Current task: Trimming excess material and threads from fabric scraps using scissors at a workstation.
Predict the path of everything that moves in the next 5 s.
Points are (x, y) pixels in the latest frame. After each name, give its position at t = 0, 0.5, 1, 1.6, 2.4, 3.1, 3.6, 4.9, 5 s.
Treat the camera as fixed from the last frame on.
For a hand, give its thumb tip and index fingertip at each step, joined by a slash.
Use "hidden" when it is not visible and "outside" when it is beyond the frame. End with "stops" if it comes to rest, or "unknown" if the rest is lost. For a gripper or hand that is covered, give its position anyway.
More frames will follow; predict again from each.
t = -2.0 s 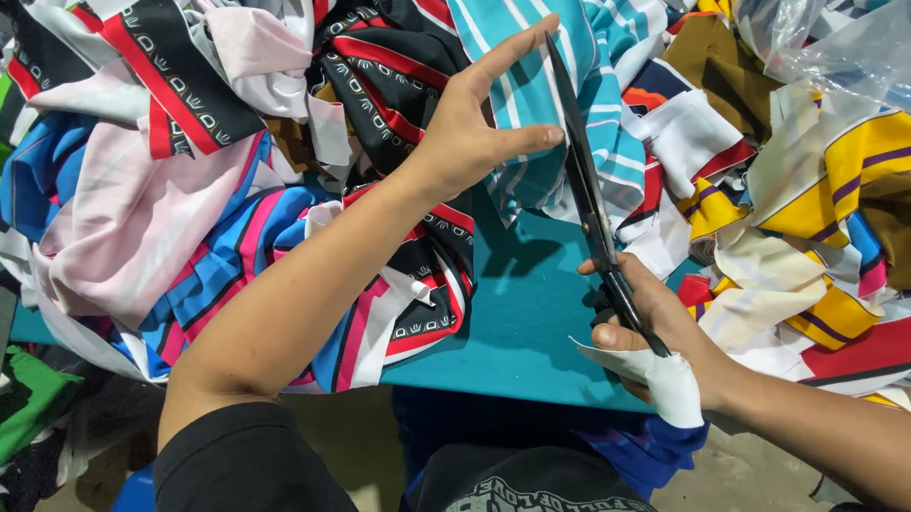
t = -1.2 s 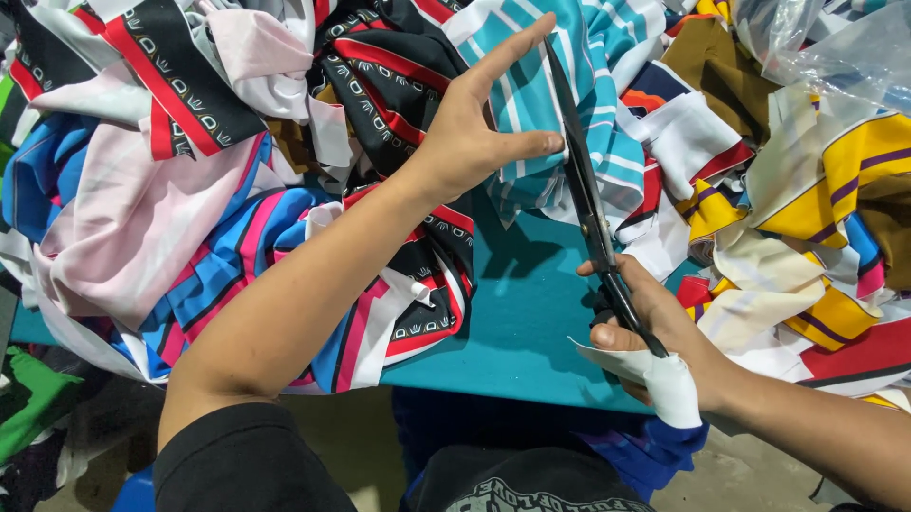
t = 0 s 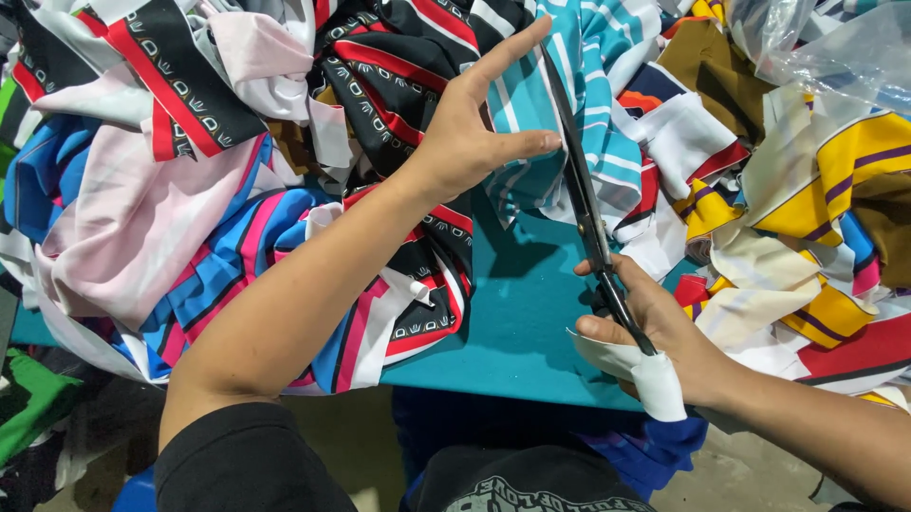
left hand: (549, 135)/(539, 32) (540, 128)/(535, 32) (555, 145)/(530, 29) (556, 146)/(530, 29) (541, 110)/(537, 34) (552, 141)/(533, 33) (530, 102)/(532, 33) (519, 82)/(527, 56) (519, 84)/(534, 101)
right hand: (581, 321)/(574, 280) (591, 327)/(574, 276) (604, 335)/(571, 271) (582, 324)/(571, 275) (594, 328)/(570, 276) (595, 329)/(573, 278) (583, 319)/(572, 278) (600, 331)/(573, 276) (600, 332)/(573, 275)

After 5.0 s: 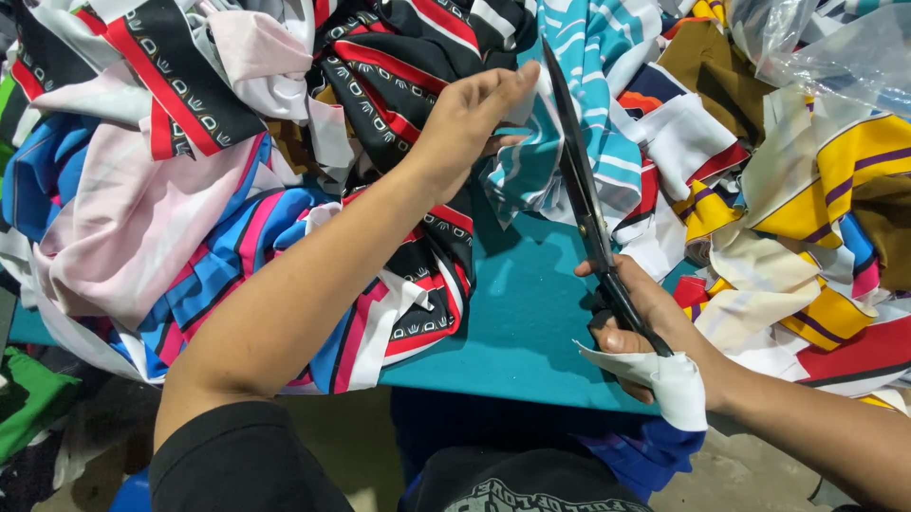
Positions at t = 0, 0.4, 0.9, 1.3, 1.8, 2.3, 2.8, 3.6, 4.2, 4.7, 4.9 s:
left hand: (520, 87)/(535, 103) (539, 103)/(540, 124) (517, 87)/(539, 82) (512, 85)/(541, 67) (527, 99)/(548, 86) (522, 95)/(549, 83) (523, 95)/(549, 86) (518, 97)/(539, 82) (537, 114)/(562, 101) stops
right hand: (600, 335)/(573, 277) (607, 326)/(575, 273) (603, 340)/(573, 279) (600, 335)/(574, 277) (602, 334)/(576, 277) (599, 334)/(574, 282) (594, 332)/(573, 282) (583, 329)/(571, 282) (594, 339)/(573, 279) (582, 328)/(573, 282) (580, 325)/(569, 281)

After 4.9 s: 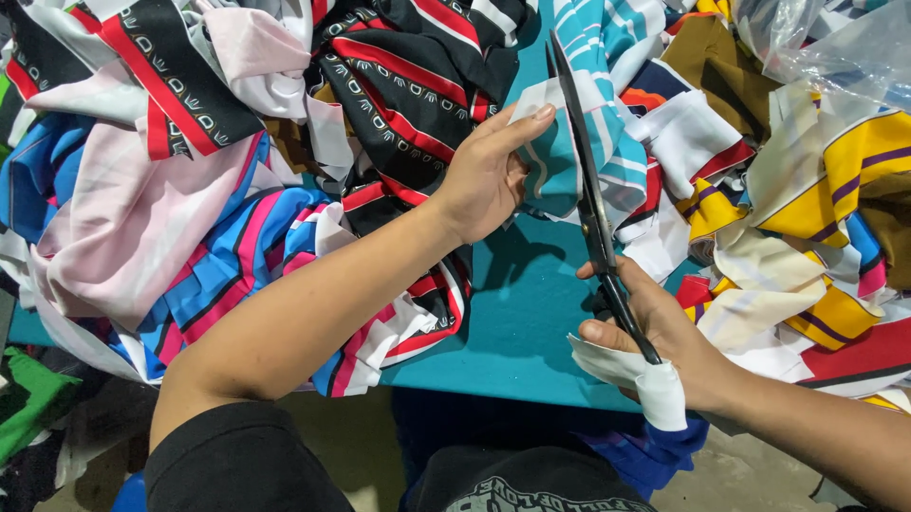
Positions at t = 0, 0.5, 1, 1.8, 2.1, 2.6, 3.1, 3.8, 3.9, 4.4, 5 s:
large black scissors: (596, 242) (597, 240) (592, 237) (596, 200) (600, 172) (639, 107) (684, 129) stops
teal and white striped fabric: (601, 97) (598, 97) (598, 96) (593, 89) (579, 82) (588, 122) stops
teal strip with white stripe: hidden hidden hidden (546, 163) (544, 168) (588, 208) (602, 232) (633, 203) (694, 161) (666, 204) (694, 155)
left hand: (539, 115)/(564, 99) (541, 120)/(566, 101) (541, 124)/(557, 108) (552, 133)/(559, 123) (552, 134)/(568, 121) (599, 234)/(608, 219) (586, 261)/(612, 237) (562, 130)/(558, 148) (578, 144)/(571, 156) (635, 332)/(594, 312) (630, 250)/(635, 205)
right hand: (584, 326)/(573, 281) (585, 325)/(574, 281) (586, 322)/(570, 276) (633, 271)/(584, 237) (626, 280)/(623, 177) (690, 199)/(698, 115) (615, 213)/(644, 145) (623, 221)/(605, 238) (693, 163)/(654, 175) (696, 136)/(673, 86) (701, 180)/(723, 52)

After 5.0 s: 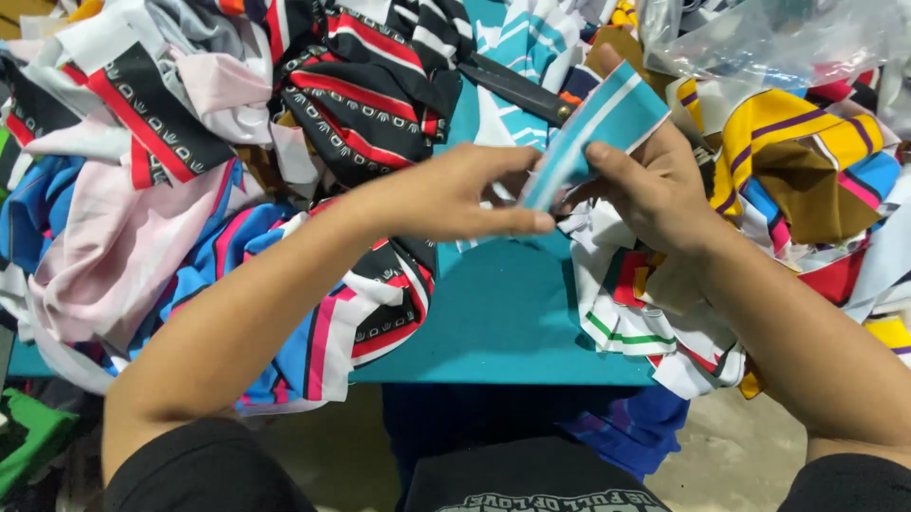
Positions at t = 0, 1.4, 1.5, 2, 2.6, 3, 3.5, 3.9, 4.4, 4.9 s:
teal strip with white stripe: (591, 135) (578, 174) (566, 173) (578, 148) (631, 161) (560, 120) (526, 210) (599, 253) (554, 206) (543, 192)
left hand: (546, 220)/(554, 185) (523, 156)/(498, 171) (527, 178)/(552, 109) (527, 98)/(590, 66) (589, 146)/(621, 131) (492, 49)/(507, 45) (482, 212)/(496, 152) (599, 222)/(618, 180) (549, 215)/(536, 215) (543, 203)/(562, 160)
right hand: (596, 154)/(606, 51) (615, 164)/(593, 155) (611, 171)/(570, 133) (601, 209)/(562, 138) (589, 206)/(575, 197) (597, 182)/(575, 174) (552, 221)/(542, 213) (586, 228)/(573, 207) (562, 188)/(557, 180) (562, 180)/(549, 186)

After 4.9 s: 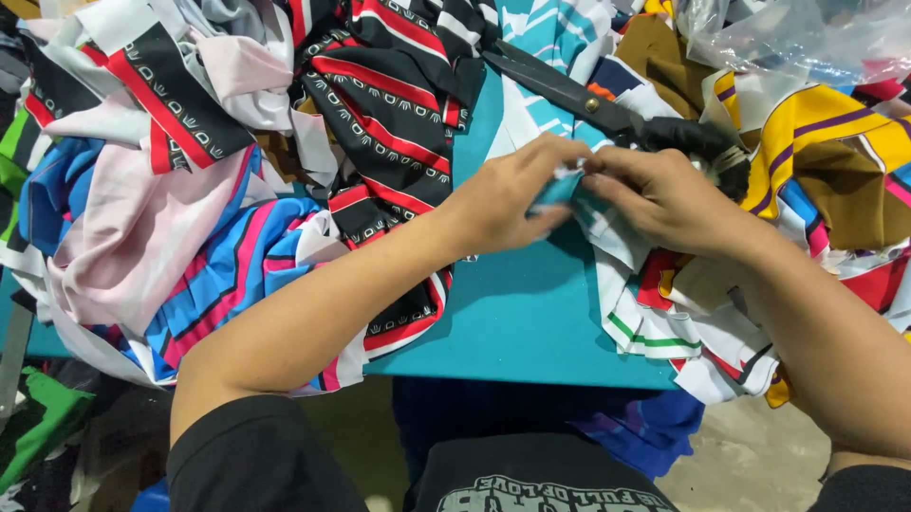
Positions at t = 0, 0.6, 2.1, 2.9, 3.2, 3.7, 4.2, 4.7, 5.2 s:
teal strip with white stripe: (569, 188) (563, 183) (556, 171) (579, 174) (574, 187) (562, 187) (581, 178) (611, 124) (587, 105)
left hand: (568, 200)/(593, 155) (563, 184)/(570, 164) (548, 156)/(559, 149) (562, 149)/(561, 151) (574, 167)/(583, 172) (576, 169)/(563, 158) (584, 190)/(568, 166) (459, 133)/(458, 147) (459, 110)/(438, 115)
right hand: (590, 177)/(575, 182) (588, 197)/(587, 200) (624, 182)/(648, 123) (609, 163)/(606, 156) (602, 168)/(589, 169) (572, 196)/(559, 184) (609, 200)/(587, 190) (760, 90)/(763, 99) (716, 80)/(711, 83)

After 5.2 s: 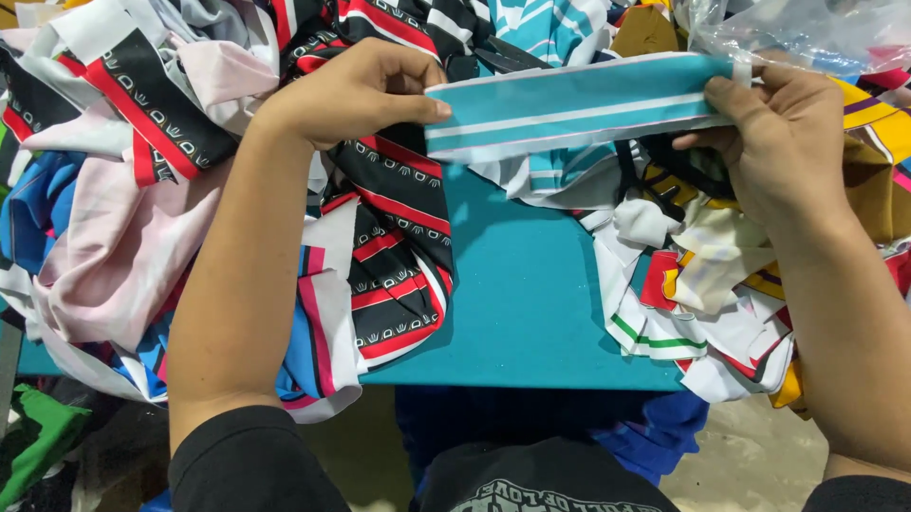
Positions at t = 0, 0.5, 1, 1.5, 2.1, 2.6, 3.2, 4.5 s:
teal strip with white stripe: (581, 105) (571, 130) (597, 205) (588, 201) (596, 188) (625, 110) (597, 97) (535, 106)
left hand: (449, 114)/(427, 120) (435, 181)/(460, 124) (590, 218)/(583, 222) (590, 218)/(563, 215) (576, 206)/(551, 209) (501, 137)/(495, 148) (468, 88)/(476, 94) (395, 84)/(392, 66)
right hand: (713, 75)/(709, 79) (699, 92)/(699, 87) (633, 211)/(614, 193) (618, 194)/(605, 179) (651, 164)/(635, 162) (796, 51)/(779, 100) (746, 59)/(728, 95) (693, 107)/(679, 122)

